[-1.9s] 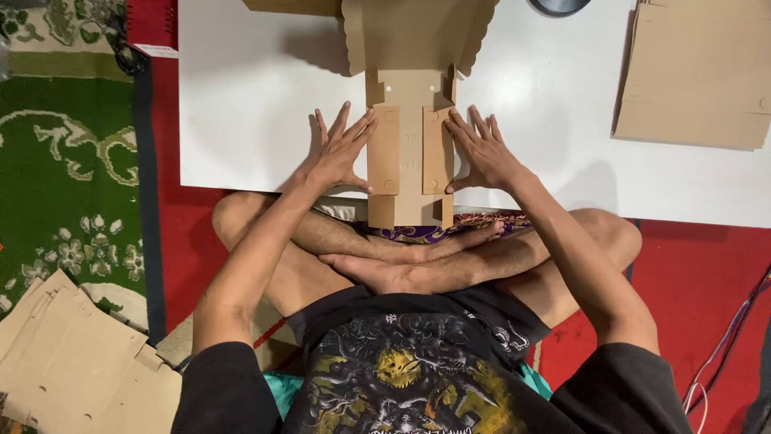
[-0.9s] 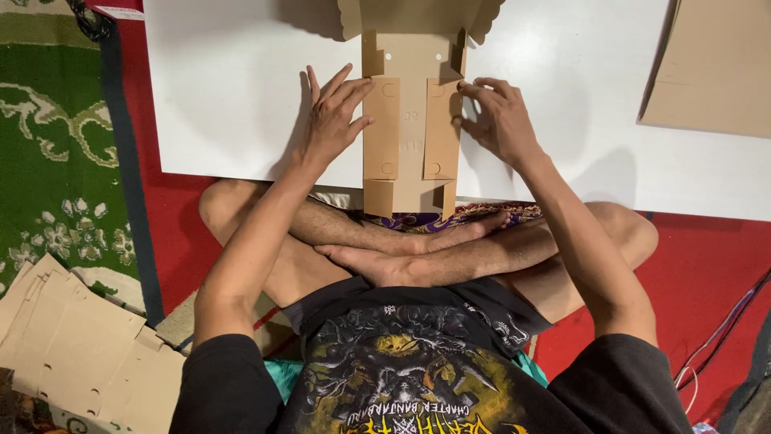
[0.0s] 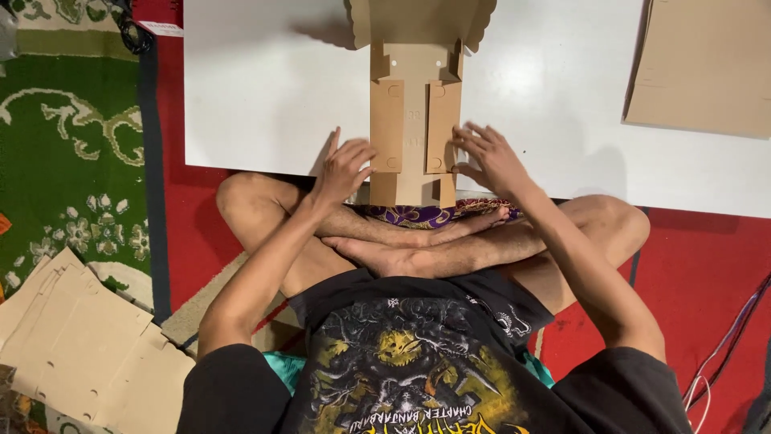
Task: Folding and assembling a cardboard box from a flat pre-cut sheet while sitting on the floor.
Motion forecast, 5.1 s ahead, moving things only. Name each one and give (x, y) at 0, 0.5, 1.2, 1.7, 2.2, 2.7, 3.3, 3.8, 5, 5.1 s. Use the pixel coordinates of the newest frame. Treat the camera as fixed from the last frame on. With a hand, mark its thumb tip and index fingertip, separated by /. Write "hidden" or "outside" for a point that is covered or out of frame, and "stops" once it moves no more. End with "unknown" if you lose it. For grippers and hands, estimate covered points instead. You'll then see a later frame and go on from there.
left hand: (374, 168)/(378, 153) (377, 166)/(378, 131) (373, 168)/(377, 97) (375, 89)/(374, 86) (371, 115)/(371, 96) (376, 165)/(379, 99) (374, 167)/(377, 159) (373, 167)/(376, 138) (370, 75)/(371, 73) (372, 74)/(373, 68)
right hand: (453, 170)/(449, 140) (451, 165)/(448, 135) (452, 171)/(447, 98) (456, 92)/(458, 88) (456, 107)/(452, 87) (447, 167)/(445, 100) (448, 171)/(444, 162) (447, 170)/(444, 134) (452, 83)/(455, 82) (452, 82)/(455, 79)

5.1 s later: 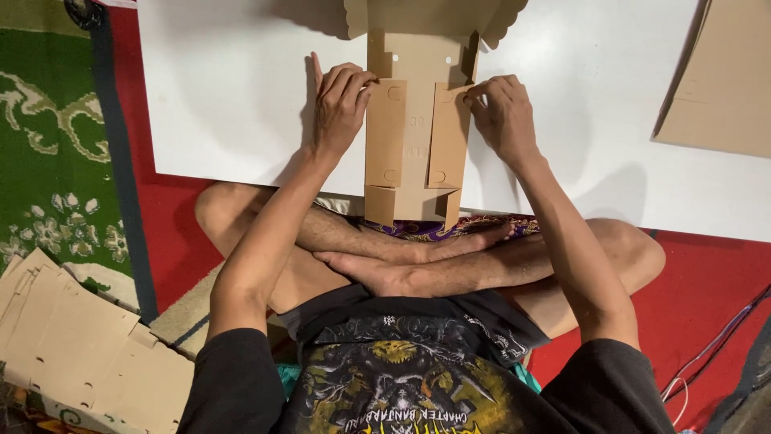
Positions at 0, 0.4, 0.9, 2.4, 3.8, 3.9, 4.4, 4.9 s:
left hand: (373, 85)/(374, 77) (381, 144)/(373, 87) (371, 176)/(373, 99) (372, 128)/(374, 99) (373, 177)/(375, 101) (373, 177)/(374, 102) (372, 179)/(373, 138) (370, 180)/(375, 151)
right hand: (467, 99)/(472, 97) (469, 132)/(470, 94) (453, 188)/(457, 105) (468, 138)/(472, 102) (454, 186)/(459, 111) (454, 188)/(458, 111) (457, 190)/(458, 152) (455, 186)/(454, 171)

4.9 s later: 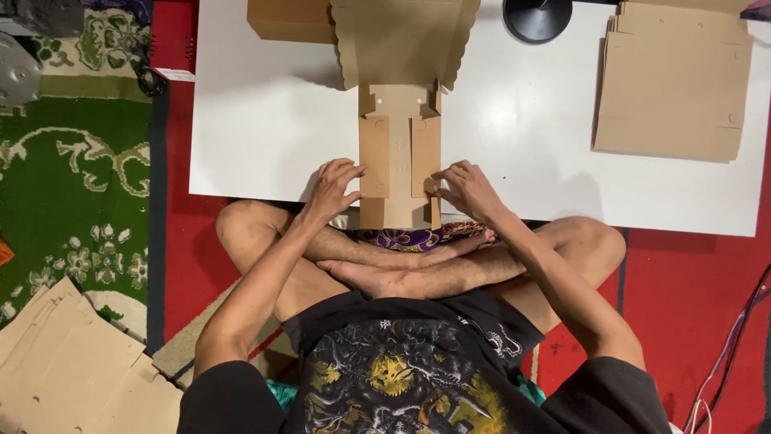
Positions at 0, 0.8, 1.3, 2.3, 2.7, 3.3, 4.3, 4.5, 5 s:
left hand: (364, 196)/(367, 170) (367, 178)/(364, 125) (361, 109)/(364, 101) (368, 188)/(371, 128) (368, 190)/(366, 175) (364, 187)/(365, 139) (362, 109)/(360, 105) (361, 102)/(363, 100) (367, 157)/(361, 106)
right hand: (436, 192)/(434, 180) (432, 192)/(430, 125) (439, 107)/(441, 103) (435, 191)/(430, 126) (437, 188)/(434, 177) (434, 185)/(431, 147) (435, 113)/(436, 107) (438, 105)/(437, 100) (429, 156)/(435, 105)

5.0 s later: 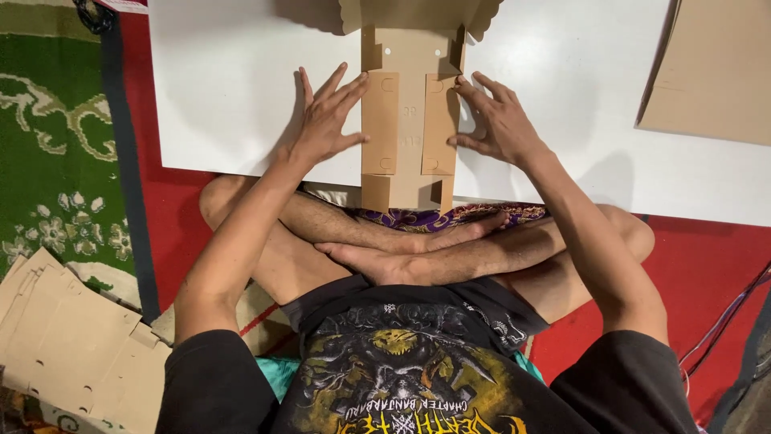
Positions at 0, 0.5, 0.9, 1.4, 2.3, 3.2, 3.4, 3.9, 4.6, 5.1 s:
partly folded brown cardboard box with scalloped lid: (412, 84) (413, 85) (410, 94) (410, 90) (412, 77) (417, 74) (417, 82) (412, 83) (412, 81) (417, 69)
left hand: (372, 141)/(367, 79) (371, 173)/(371, 94) (366, 175)/(366, 166) (369, 173)/(367, 131) (375, 127)/(372, 85) (375, 126)/(371, 80) (375, 168)/(372, 88) (373, 165)/(370, 151) (374, 162)/(371, 115) (384, 149)/(379, 82)
right hand: (447, 146)/(457, 84) (451, 182)/(447, 100) (448, 182)/(444, 178) (446, 176)/(448, 128) (446, 151)/(451, 85) (453, 148)/(456, 79) (455, 177)/(454, 90) (451, 170)/(449, 159) (451, 164)/(449, 117) (458, 164)/(452, 79)

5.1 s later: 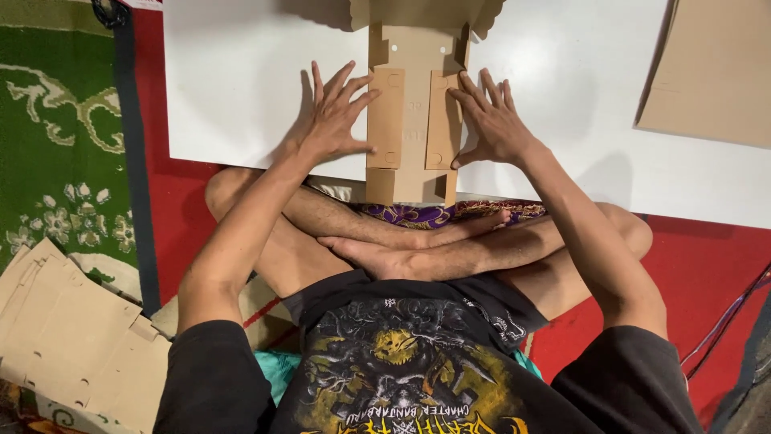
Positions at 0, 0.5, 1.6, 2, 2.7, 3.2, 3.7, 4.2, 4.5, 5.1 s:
partly folded brown cardboard box with scalloped lid: (417, 80) (415, 74) (420, 78) (421, 82) (421, 91) (414, 90) (415, 86) (419, 89) (415, 95) (414, 95)
left hand: (384, 157)/(379, 91) (372, 68)/(375, 62) (374, 158)/(371, 141) (377, 170)/(381, 145) (378, 174)/(382, 110) (369, 87)/(372, 85) (372, 128)/(374, 92) (374, 169)/(377, 102) (373, 174)/(374, 155) (373, 174)/(380, 121)
right hand: (457, 172)/(452, 89) (465, 76)/(462, 76) (453, 170)/(452, 144) (454, 175)/(456, 144) (453, 184)/(459, 105) (460, 92)/(460, 94) (450, 137)/(460, 89) (448, 177)/(451, 105) (450, 182)/(448, 171) (450, 178)/(450, 129)

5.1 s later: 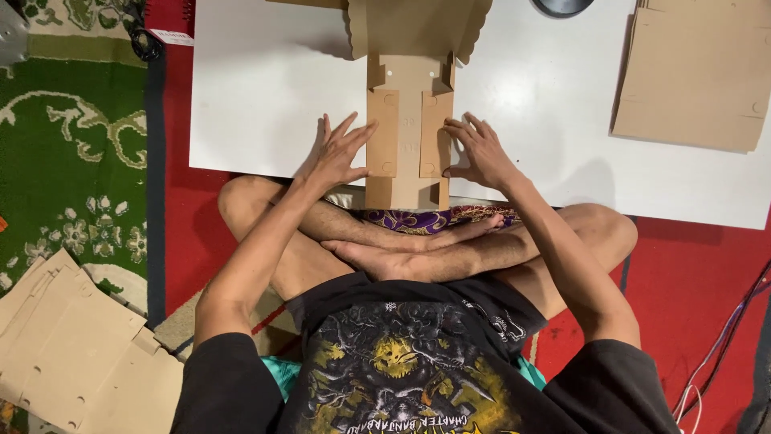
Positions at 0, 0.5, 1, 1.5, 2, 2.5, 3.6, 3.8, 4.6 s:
partly folded brown cardboard box with scalloped lid: (410, 96) (412, 86) (413, 78) (412, 84) (412, 92) (411, 94) (415, 83) stops
left hand: (372, 174)/(378, 122) (375, 166)/(374, 86) (375, 72)/(377, 71) (374, 143)/(376, 94) (376, 162)/(379, 109) (374, 170)/(371, 163) (377, 79)/(378, 76) (375, 68)/(378, 66) (375, 164)/(378, 86)
right hand: (445, 175)/(444, 127) (451, 170)/(449, 93) (457, 80)/(454, 76) (445, 143)/(451, 91) (445, 171)/(442, 109) (448, 172)/(443, 162) (459, 83)/(459, 83) (458, 73)/(457, 71) (454, 168)/(453, 89)

